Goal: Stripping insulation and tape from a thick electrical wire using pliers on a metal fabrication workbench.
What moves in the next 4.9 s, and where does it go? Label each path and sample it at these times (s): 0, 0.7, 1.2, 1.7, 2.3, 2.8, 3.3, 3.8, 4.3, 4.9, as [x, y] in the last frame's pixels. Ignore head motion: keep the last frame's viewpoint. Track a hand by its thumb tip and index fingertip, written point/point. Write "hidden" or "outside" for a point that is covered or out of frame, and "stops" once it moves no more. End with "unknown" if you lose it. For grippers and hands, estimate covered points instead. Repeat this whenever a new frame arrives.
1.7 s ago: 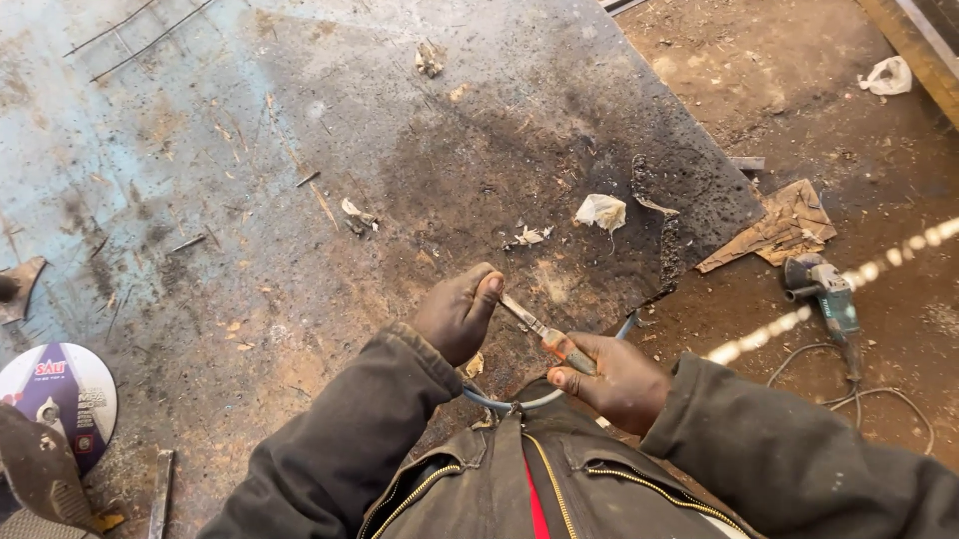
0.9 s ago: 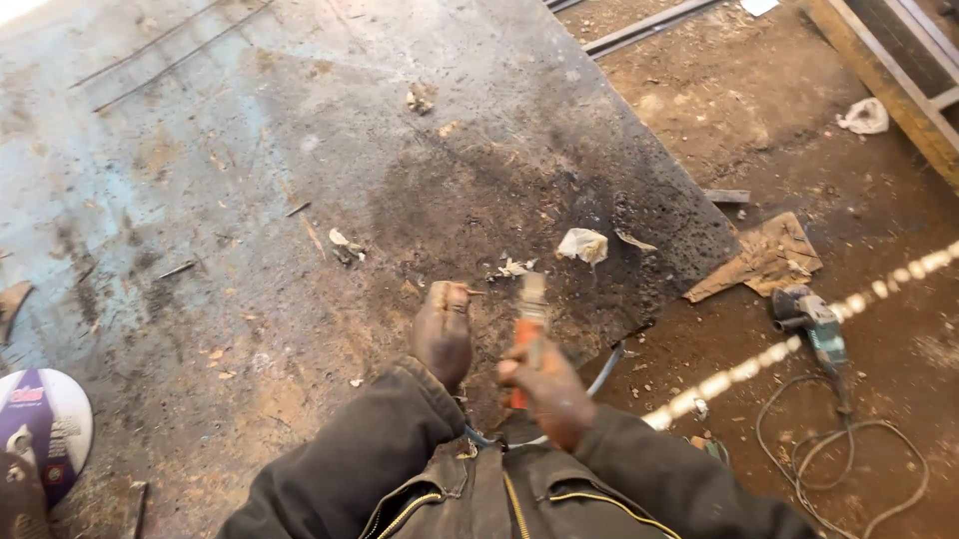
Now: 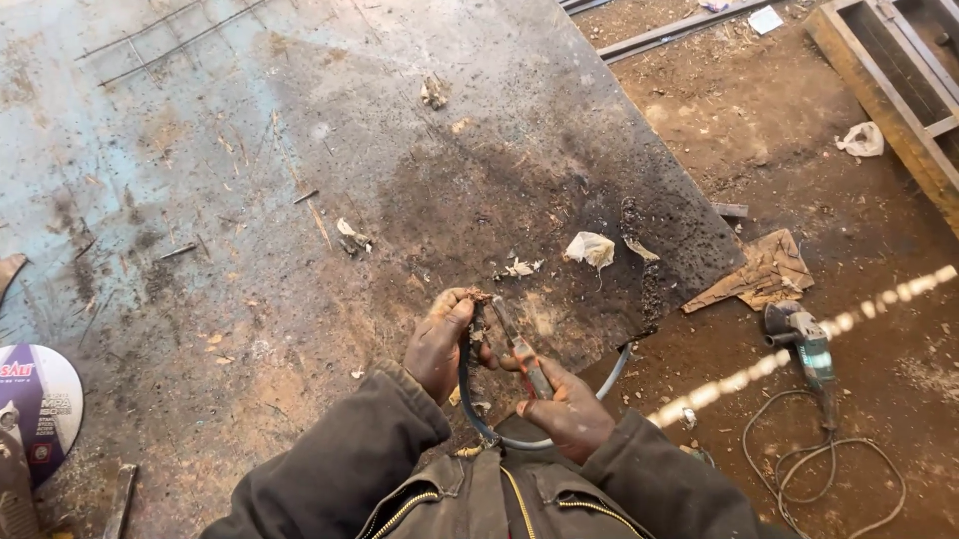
orange-handled pliers: [526, 359] [580, 325] [552, 372] [550, 378] [556, 395] [564, 366] [534, 291] stops
thick grey taped electrical wire: [477, 424] [515, 450] [495, 440] [495, 441] [488, 439] [472, 436] [467, 439] [481, 456] stops
left hand: [467, 302]/[478, 312] [516, 326]/[518, 336] [504, 341]/[500, 345] [497, 349]/[496, 353] [505, 359]/[497, 365] [485, 339]/[480, 351] [465, 384]/[463, 374] [473, 420]/[472, 383] [466, 375]/[465, 345] [465, 378]/[471, 396]
right hand: [525, 415]/[500, 369] [586, 360]/[595, 347] [562, 435]/[563, 346] [556, 444]/[550, 361] [570, 458]/[563, 443] [564, 423]/[549, 375] [515, 383]/[511, 372] [538, 374]/[539, 352] [525, 354]/[520, 344] [511, 340]/[501, 334]

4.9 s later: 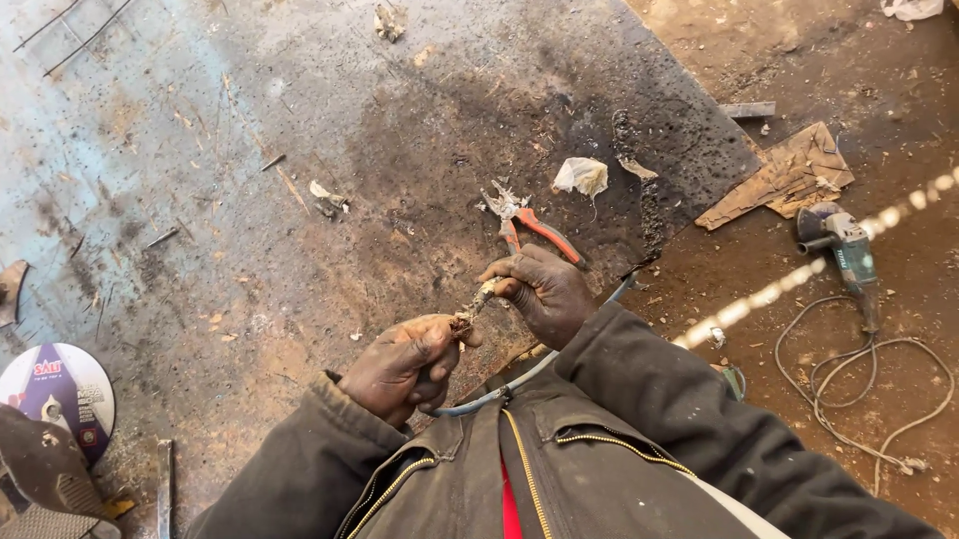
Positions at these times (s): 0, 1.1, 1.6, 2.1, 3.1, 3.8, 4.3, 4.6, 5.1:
orange-handled pliers: [521, 225] [521, 225] [521, 225] [521, 225] [541, 224] [538, 498] [531, 503] [531, 482] [469, 400]
thick grey taped electrical wire: [477, 403] [495, 332] [507, 325] [507, 340] [532, 379] [511, 398] [504, 399] [511, 390] [394, 448]
left hand: [449, 325]/[459, 343] [488, 342]/[473, 342] [510, 341]/[485, 342] [505, 354]/[485, 355] [506, 343]/[498, 350] [478, 453]/[470, 437] [472, 460]/[467, 445] [473, 444]/[469, 428] [399, 385]/[410, 364]
right hand: [494, 281]/[486, 276] [507, 316]/[494, 297] [509, 332]/[510, 310] [511, 342]/[512, 343] [549, 265]/[553, 254] outside/[522, 485] outside/[520, 508] [552, 536]/[516, 501] [471, 437]/[471, 417]

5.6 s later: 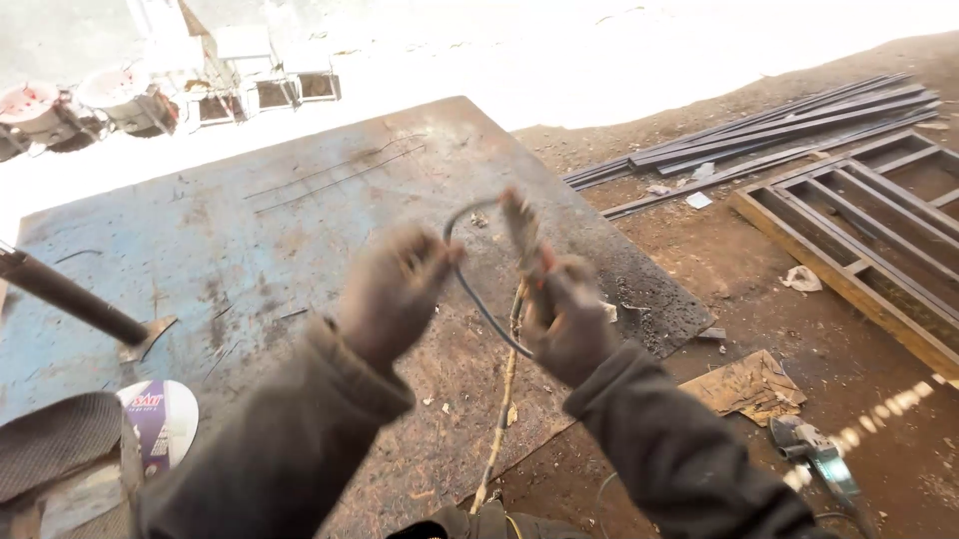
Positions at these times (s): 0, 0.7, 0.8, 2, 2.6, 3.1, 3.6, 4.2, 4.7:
orange-handled pliers: [530, 258] [521, 359] [526, 393] [528, 413] [687, 373] [566, 345] [457, 320] [445, 311] [435, 316]
thick grey taped electrical wire: [474, 295] [506, 396] [502, 392] [500, 363] [612, 198] [490, 291] [453, 296] [455, 303] [451, 314]
left hand: [455, 227]/[446, 243] [482, 288]/[499, 292] [468, 289]/[481, 302] [496, 297]/[503, 324] [578, 163]/[583, 168] [439, 332]/[440, 321] [406, 335]/[411, 329] [411, 332]/[412, 336] [416, 326]/[413, 333]
right hand: [535, 298]/[528, 285] [529, 417]/[511, 382] [548, 453]/[524, 404] [529, 460]/[506, 395] [656, 437]/[638, 388] [586, 402]/[551, 375] [489, 346]/[474, 336] [466, 340]/[461, 337] [466, 339]/[458, 346]

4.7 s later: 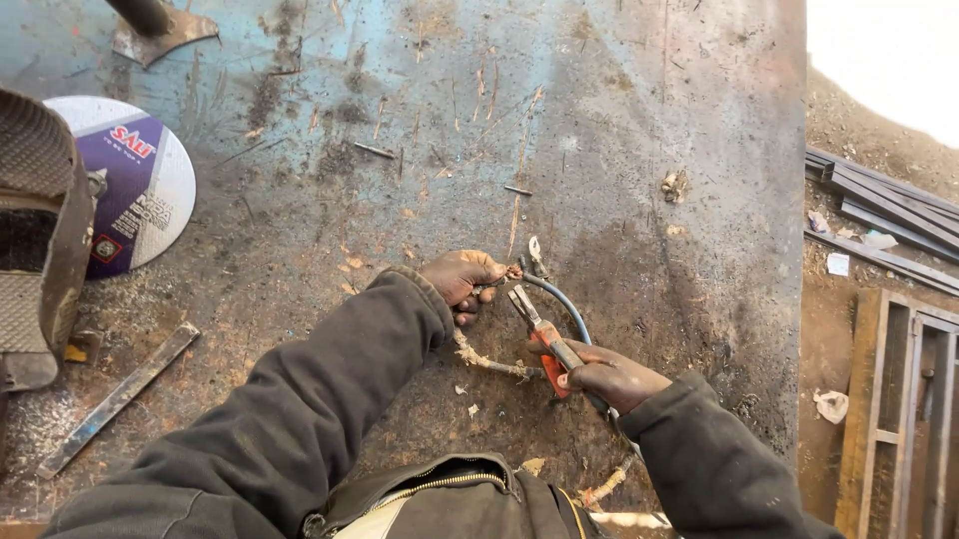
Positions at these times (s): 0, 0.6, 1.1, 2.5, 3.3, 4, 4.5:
orange-handled pliers: [547, 338] [547, 346] [538, 365] [593, 361] [579, 370] [572, 380] [574, 383]
thick grey taped electrical wire: [551, 290] [566, 320] [567, 323] [528, 384] [518, 389] [507, 394] [512, 400]
left hand: [502, 270]/[492, 272] [512, 313]/[510, 308] [512, 313]/[503, 313] [517, 345]/[520, 344] [514, 354]/[519, 358] [514, 355]/[510, 358] [516, 369]/[511, 364]
right hand: [556, 380]/[537, 362] [557, 387]/[539, 352] [549, 429]/[519, 371] [643, 414]/[605, 370] [599, 410]/[607, 382] [579, 417]/[599, 386] [575, 417]/[596, 396]

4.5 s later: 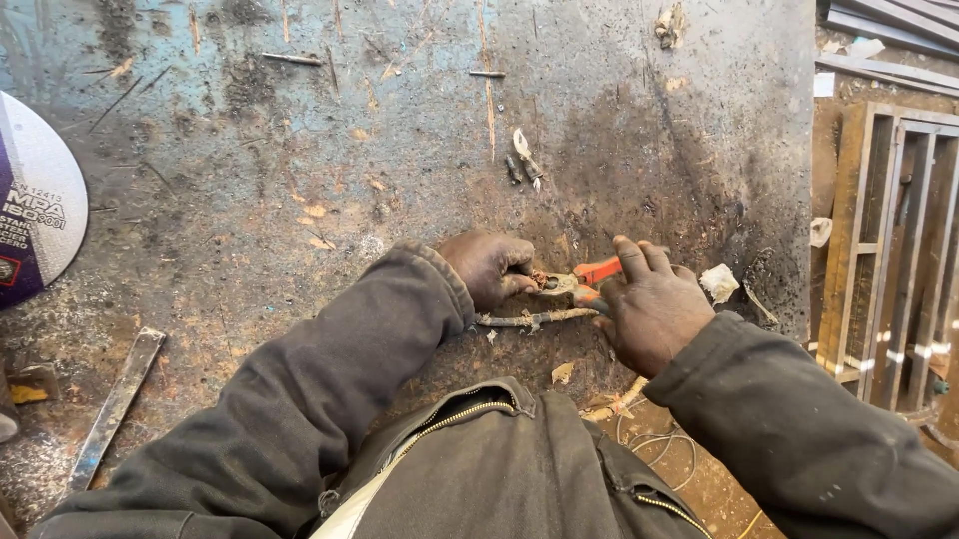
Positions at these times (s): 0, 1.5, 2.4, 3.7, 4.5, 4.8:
orange-handled pliers: [587, 284] [575, 293] [566, 297] [569, 296] [770, 427] [716, 477]
thick grey taped electrical wire: [527, 319] [524, 320] [517, 323] [531, 333] [578, 337] [560, 363]
right hand: [595, 320]/[612, 292] [591, 333]/[589, 303] [592, 360]/[567, 299] [586, 341]/[581, 304] [709, 471]/[725, 411] outside/[677, 472]

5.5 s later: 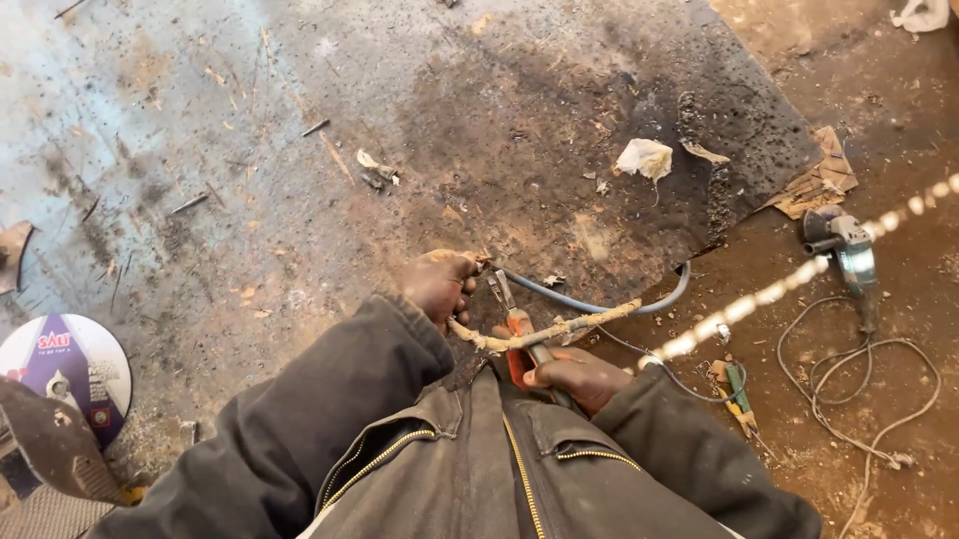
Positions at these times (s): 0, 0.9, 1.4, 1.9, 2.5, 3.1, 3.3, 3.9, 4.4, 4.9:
orange-handled pliers: [518, 326] [517, 334] [590, 387] [562, 290] [545, 300] [543, 299] [556, 293] [587, 295] [622, 231] [583, 301]
thick grey taped electrical wire: [554, 328] [543, 339] [539, 343] [526, 353] [512, 365] [515, 367] [515, 363] [525, 361] stops
left hand: [465, 260]/[470, 271] [485, 271]/[488, 271] [483, 282]/[487, 288] [478, 301]/[489, 296] [482, 306]/[488, 294] [477, 318]/[486, 298] [479, 318]/[484, 295] [483, 320]/[484, 287] [476, 314]/[481, 307] [482, 313]/[486, 298]
right hand: [526, 380]/[533, 385] [508, 390]/[505, 396] [624, 435]/[582, 407] [583, 314]/[575, 284] [569, 330]/[566, 298] [570, 328]/[565, 292] [581, 317]/[557, 254] [614, 322]/[609, 300] [621, 281]/[623, 257] [643, 355]/[580, 313]

